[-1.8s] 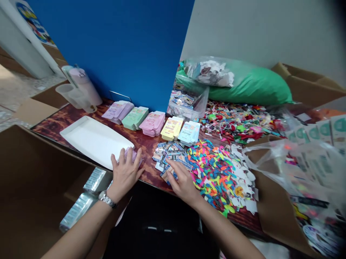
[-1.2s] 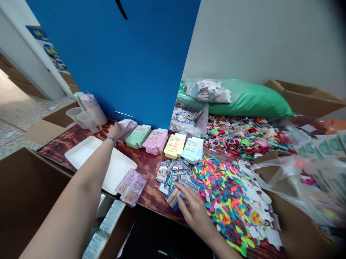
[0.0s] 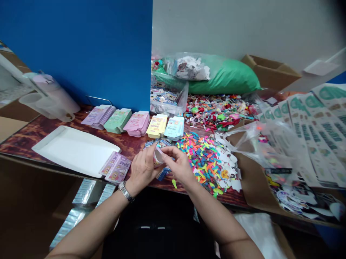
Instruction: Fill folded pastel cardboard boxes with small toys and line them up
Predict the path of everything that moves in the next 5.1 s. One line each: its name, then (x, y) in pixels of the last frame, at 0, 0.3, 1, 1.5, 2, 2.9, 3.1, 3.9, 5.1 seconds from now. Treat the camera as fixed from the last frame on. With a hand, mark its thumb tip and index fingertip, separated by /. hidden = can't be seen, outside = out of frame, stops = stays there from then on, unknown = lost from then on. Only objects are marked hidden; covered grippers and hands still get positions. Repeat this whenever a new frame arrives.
purple cardboard toy box: (158, 156) (157, 155) (158, 158) (162, 155) (153, 155) (156, 146) (163, 148) (172, 150) (175, 151)
small blue printed packet: hidden hidden hidden hidden (173, 157) (175, 143) (168, 148) hidden hidden
left hand: (164, 162)/(155, 145) (158, 159)/(150, 141) (158, 161)/(154, 142) (164, 168)/(141, 140) (162, 166)/(153, 143) (158, 154)/(151, 141) (163, 158)/(159, 142) (169, 160)/(165, 142) (172, 161)/(169, 144)
right hand: (162, 153)/(160, 151) (162, 160)/(155, 152) (162, 162)/(162, 146) (173, 151)/(171, 143) (175, 167)/(177, 156) (186, 141)/(182, 141) (172, 147)/(170, 148) (220, 156)/(223, 152) (194, 159)/(194, 157)

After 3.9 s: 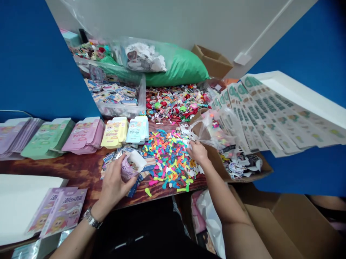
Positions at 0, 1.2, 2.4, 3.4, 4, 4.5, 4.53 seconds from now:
purple cardboard toy box: (131, 167) (136, 165) (140, 164) stops
left hand: (135, 172)/(126, 154) (139, 172)/(131, 155) (143, 170)/(137, 152) stops
right hand: (187, 147)/(188, 143) (164, 158)/(164, 156) (146, 164)/(141, 161) (162, 117)/(161, 116) (162, 119)/(162, 117) stops

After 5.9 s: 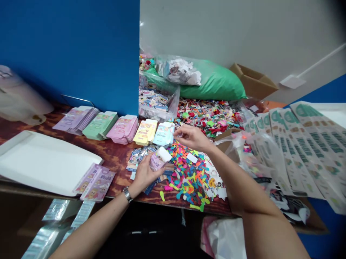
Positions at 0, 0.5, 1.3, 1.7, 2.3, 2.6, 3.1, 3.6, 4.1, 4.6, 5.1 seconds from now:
purple cardboard toy box: (159, 160) (156, 162) (154, 163) (154, 169) (150, 166) (149, 165) (150, 171) (150, 171) (145, 174) (111, 180) (105, 189)
thin hair tie with charm: (176, 138) (164, 149) (150, 157) (153, 159) hidden hidden hidden hidden hidden hidden hidden
left hand: (163, 167)/(156, 153) (159, 170)/(151, 152) (156, 172)/(152, 154) (158, 175)/(154, 156) (158, 174)/(142, 151) (156, 172)/(145, 151) (155, 174)/(151, 159) (155, 174)/(146, 152) (152, 175)/(141, 154) (121, 185)/(118, 168) (68, 180)/(65, 174)
right hand: (178, 138)/(175, 137) (172, 149)/(169, 144) (182, 153)/(182, 148) (160, 162)/(155, 153) (156, 158)/(156, 158) (153, 171)/(156, 168) (160, 167)/(154, 161) (156, 165)/(153, 160) (154, 175)/(148, 163) (132, 184)/(126, 174) (125, 185)/(120, 173)

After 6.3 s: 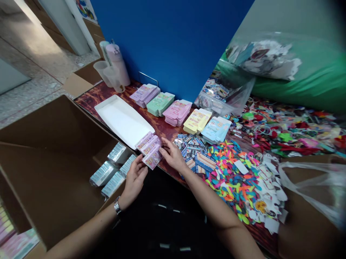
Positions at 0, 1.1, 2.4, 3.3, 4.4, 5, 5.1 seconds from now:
purple cardboard toy box: (150, 146) (150, 146) (157, 144) (169, 148) (170, 151) stops
purple cardboard toy box: (154, 156) (157, 152) (163, 152) hidden hidden hidden hidden
left hand: (148, 166)/(143, 155) (145, 164)/(140, 155) (154, 141)/(155, 135) (169, 156)/(167, 133) (174, 161)/(172, 137) (172, 160)/(169, 135) (173, 160)/(169, 135)
right hand: (160, 149)/(160, 138) (158, 151)/(159, 137) (164, 151)/(160, 139) (180, 157)/(176, 150) (179, 157)/(177, 152) (180, 160)/(174, 152) (180, 161)/(175, 152)

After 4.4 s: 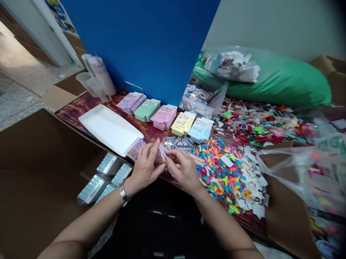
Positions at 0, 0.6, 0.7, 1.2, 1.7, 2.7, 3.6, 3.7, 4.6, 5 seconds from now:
purple cardboard toy box: (159, 154) (159, 155) (159, 155) (156, 155) (154, 153) (141, 150) stops
purple cardboard toy box: hidden hidden hidden hidden (164, 176) (150, 155) (147, 154) stops
purple cardboard toy box: hidden hidden hidden (128, 100) (128, 100) (128, 100) (132, 95) (130, 91) (190, 147) (188, 148)
left hand: (164, 163)/(159, 140) (163, 163)/(157, 139) (163, 162)/(157, 138) (161, 164)/(153, 140) (163, 181)/(167, 160) (138, 153)/(138, 142) (140, 99)/(126, 96) (138, 99)/(123, 91) (182, 155)/(185, 140) (181, 156)/(180, 133)
right hand: (168, 158)/(166, 154) (169, 161)/(162, 154) (169, 162)/(163, 154) (164, 166)/(159, 154) (169, 172)/(159, 159) (151, 161)/(151, 143) (160, 161)/(158, 146) (161, 159)/(160, 144) (194, 145)/(189, 141) (189, 153)/(183, 142)

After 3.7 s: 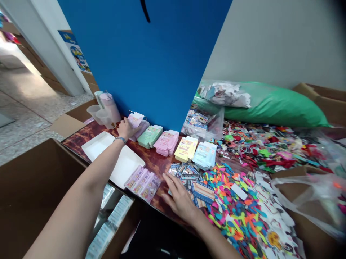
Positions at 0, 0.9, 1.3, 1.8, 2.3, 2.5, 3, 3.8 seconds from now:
purple cardboard toy box: (135, 121) (198, 186) (196, 187) (198, 191) (190, 190) (184, 188) (191, 190) (205, 197)
left hand: (142, 127)/(128, 120) (188, 190)/(191, 173) (188, 190)/(185, 165) (198, 206)/(175, 168) (193, 197)/(182, 168) (188, 196)/(178, 170) (190, 202)/(181, 174) (196, 203)/(192, 180)
right hand: (166, 193)/(164, 175) (202, 180)/(195, 175) (197, 189)/(190, 176) (207, 183)/(203, 172) (196, 193)/(197, 175) (199, 202)/(197, 178) (208, 184)/(207, 183) (239, 188)/(238, 181)

